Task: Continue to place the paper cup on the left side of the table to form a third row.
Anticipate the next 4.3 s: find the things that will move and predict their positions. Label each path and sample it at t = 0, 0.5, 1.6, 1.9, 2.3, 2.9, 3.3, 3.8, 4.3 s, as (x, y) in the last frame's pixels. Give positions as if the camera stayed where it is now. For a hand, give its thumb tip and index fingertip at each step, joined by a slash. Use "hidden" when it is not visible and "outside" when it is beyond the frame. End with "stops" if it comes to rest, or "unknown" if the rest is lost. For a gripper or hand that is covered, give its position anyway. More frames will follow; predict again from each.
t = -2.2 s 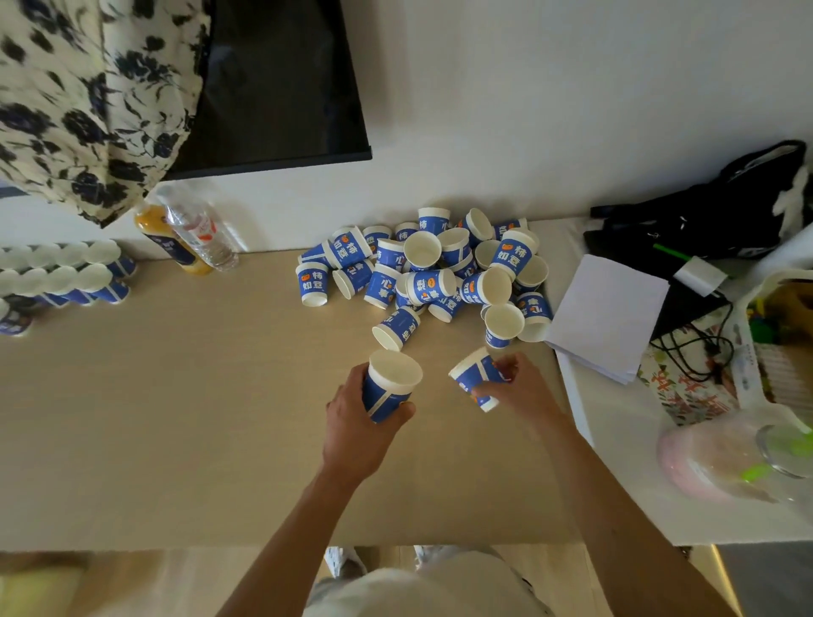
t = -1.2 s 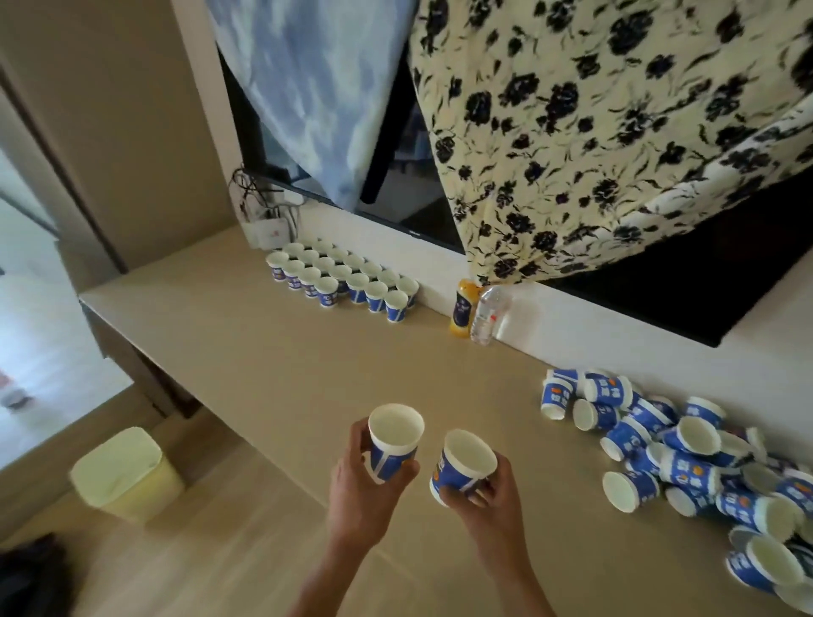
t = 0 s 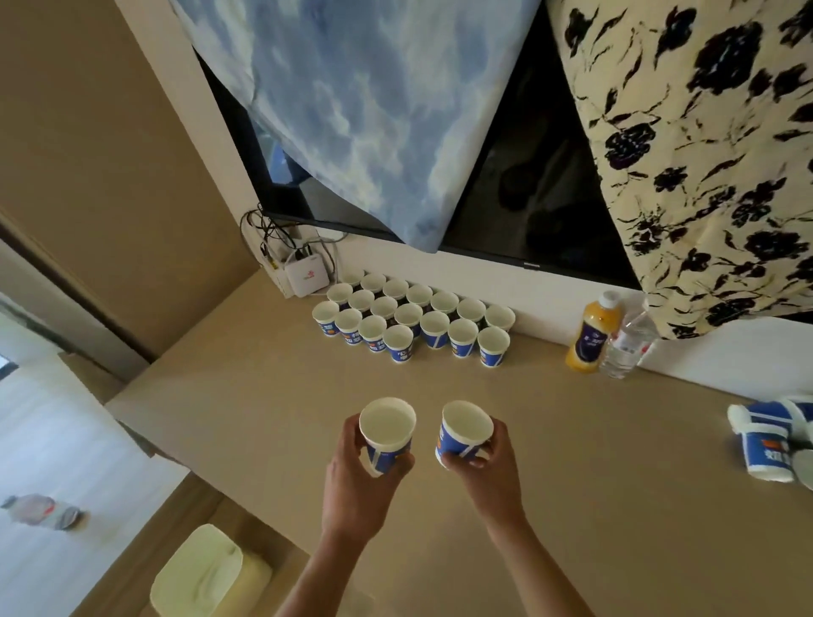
blue and white paper cup: (462, 431) (428, 376) (427, 351) stops
blue and white paper cup: (386, 434) (372, 382) (368, 367) (384, 365) (424, 363) (457, 361) stops
left hand: (409, 461)/(382, 422) (387, 404)/(371, 374) (379, 384)/(365, 357) (394, 383)/(381, 355) (428, 392)/(417, 355) (405, 394)/(391, 358) (402, 395)/(390, 361) (409, 403)/(405, 371) (520, 515)/(525, 474)
right hand: (439, 458)/(468, 425) (416, 395)/(440, 376) (422, 375)/(447, 354) (418, 378)/(440, 363) (413, 372)/(430, 348) (443, 372)/(465, 355) (444, 372)/(469, 354) (462, 407)/(496, 393) (547, 513)/(597, 517)

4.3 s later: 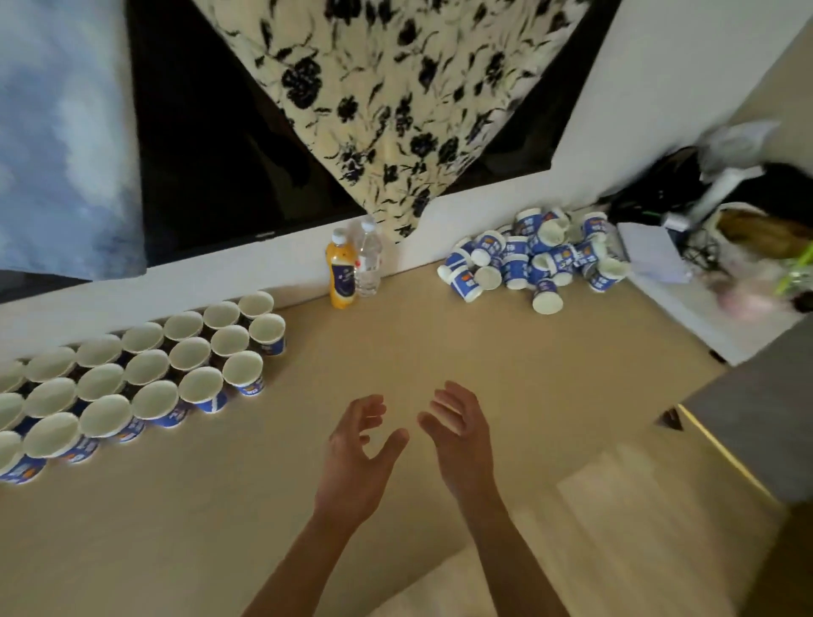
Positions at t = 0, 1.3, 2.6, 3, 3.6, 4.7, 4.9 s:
blue and white paper cup: (546, 296) (546, 296) (573, 296) (626, 277) (615, 277) (596, 272) (596, 277)
blue and white paper cup: hidden (544, 237) (544, 237) (544, 237) (544, 237) (567, 205) (589, 206)
left hand: (403, 432)/(384, 402) (612, 316)/(597, 302) (605, 301)/(583, 294) (648, 293)/(607, 270) (629, 289)/(599, 273) (612, 283)/(581, 270) (611, 287)/(582, 275)
right hand: (415, 413)/(440, 386) (632, 348)/(631, 325) (579, 313)/(568, 291) (628, 292)/(615, 270) (594, 241)/(588, 222) (567, 215)/(570, 189) (589, 214)/(588, 189)

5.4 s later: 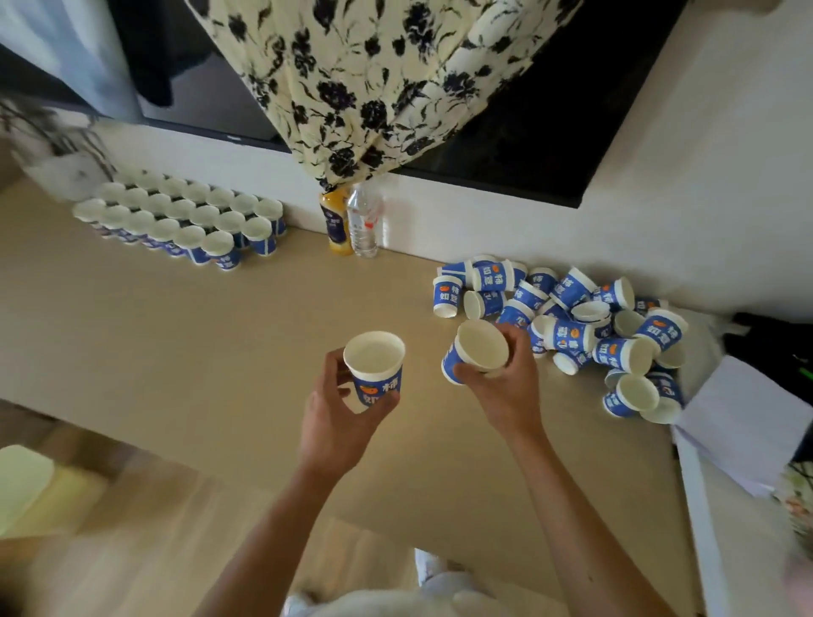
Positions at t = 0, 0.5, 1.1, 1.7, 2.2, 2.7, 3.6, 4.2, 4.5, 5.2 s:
blue and white paper cup: (375, 366) (110, 403) (97, 296) (122, 259) (114, 256) (105, 257) (38, 233) (74, 239) (80, 234) (82, 233)
blue and white paper cup: (474, 351) (234, 382) (209, 288) (250, 258) stops
left hand: (395, 396)/(363, 357) (151, 431)/(114, 390) (125, 323)/(99, 292) (139, 287)/(123, 255) (126, 282)/(119, 254) (120, 284)/(110, 256) (59, 253)/(43, 235) (88, 255)/(75, 240) (92, 251)/(79, 233) (80, 269)/(58, 248)
right hand: (456, 369)/(490, 332) (210, 408)/(247, 360) (191, 300)/(224, 275) (239, 271)/(261, 253) (238, 268)/(261, 250) (239, 274)/(272, 259) (70, 247)/(108, 229) (75, 254)/(112, 237) (77, 252)/(113, 236) (85, 252)/(119, 238)

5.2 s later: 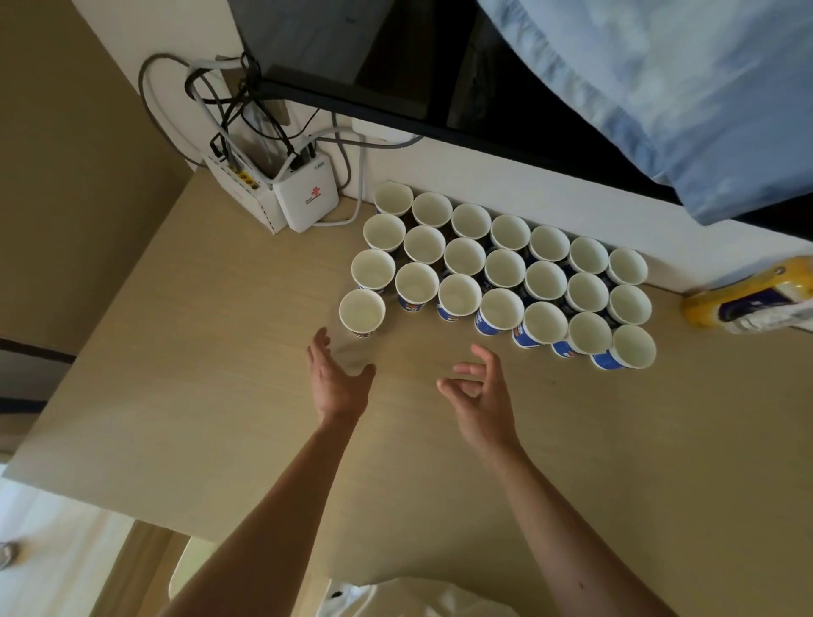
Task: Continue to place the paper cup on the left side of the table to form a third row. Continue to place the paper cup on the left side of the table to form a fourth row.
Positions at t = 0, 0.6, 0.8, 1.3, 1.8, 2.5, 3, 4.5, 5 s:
left hand: (374, 370)/(327, 334) (661, 507)/(614, 448) outside/(794, 562) outside outside outside outside outside outside
right hand: (439, 379)/(469, 345) (702, 506)/(730, 479) outside outside outside outside outside outside outside

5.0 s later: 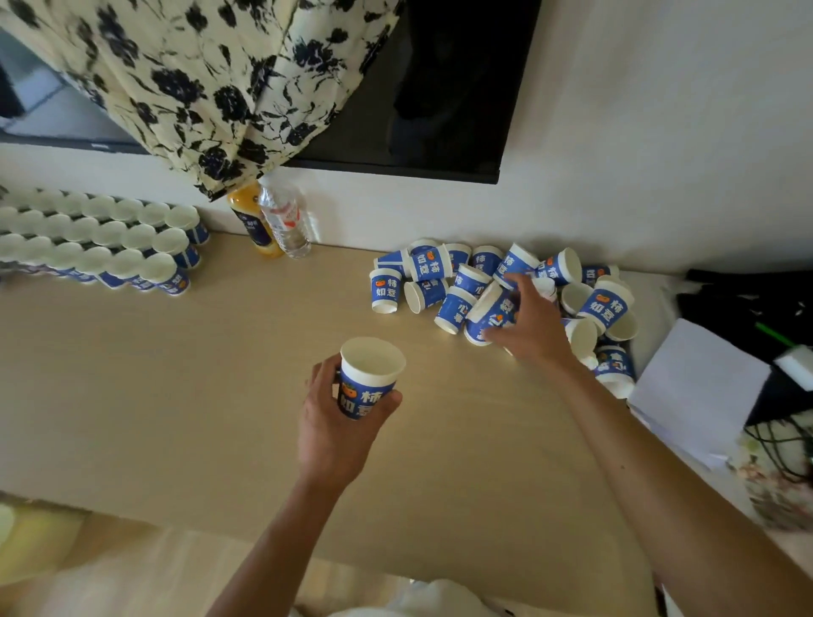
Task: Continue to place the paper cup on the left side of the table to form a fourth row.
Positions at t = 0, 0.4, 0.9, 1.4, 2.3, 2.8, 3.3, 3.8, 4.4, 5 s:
blue and white paper cup: (367, 377) (176, 433) outside outside outside outside outside outside outside (30, 283)
blue and white paper cup: (493, 309) (317, 389) (36, 458) outside outside outside outside stops
left hand: (396, 396)/(361, 361) (209, 456)/(165, 414) outside outside outside outside outside outside outside outside
right hand: (481, 332)/(502, 281) (300, 419)/(324, 366) (19, 495)/(68, 426) outside/(4, 342) outside outside/(2, 267) outside/(23, 268) outside/(19, 288) outside (13, 295)/(41, 277)

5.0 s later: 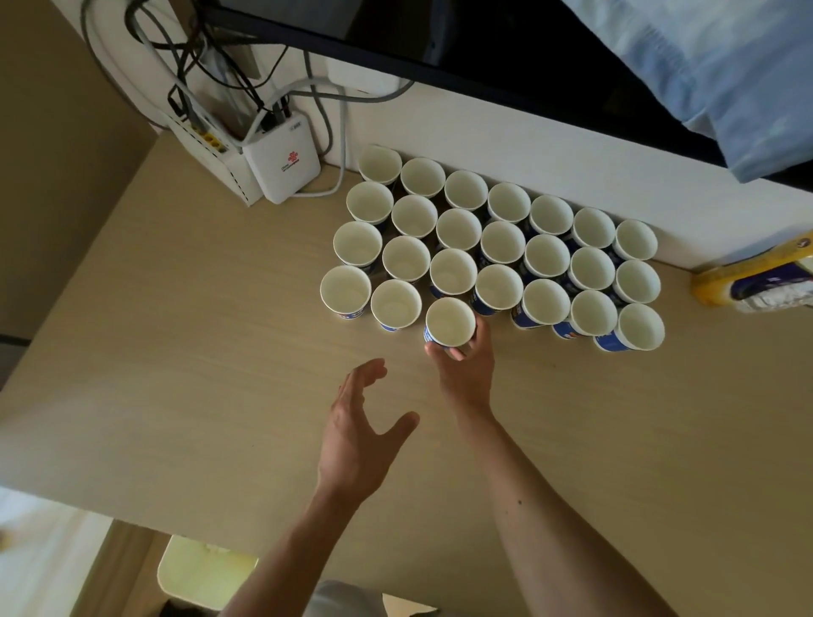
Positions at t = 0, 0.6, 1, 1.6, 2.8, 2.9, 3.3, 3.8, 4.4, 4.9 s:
left hand: (414, 416)/(383, 364) (418, 419)/(390, 371) (517, 436)/(500, 388) outside outside outside outside outside outside outside
right hand: (429, 341)/(459, 314) (441, 360)/(480, 326) (571, 433)/(618, 410) outside outside outside outside outside outside outside

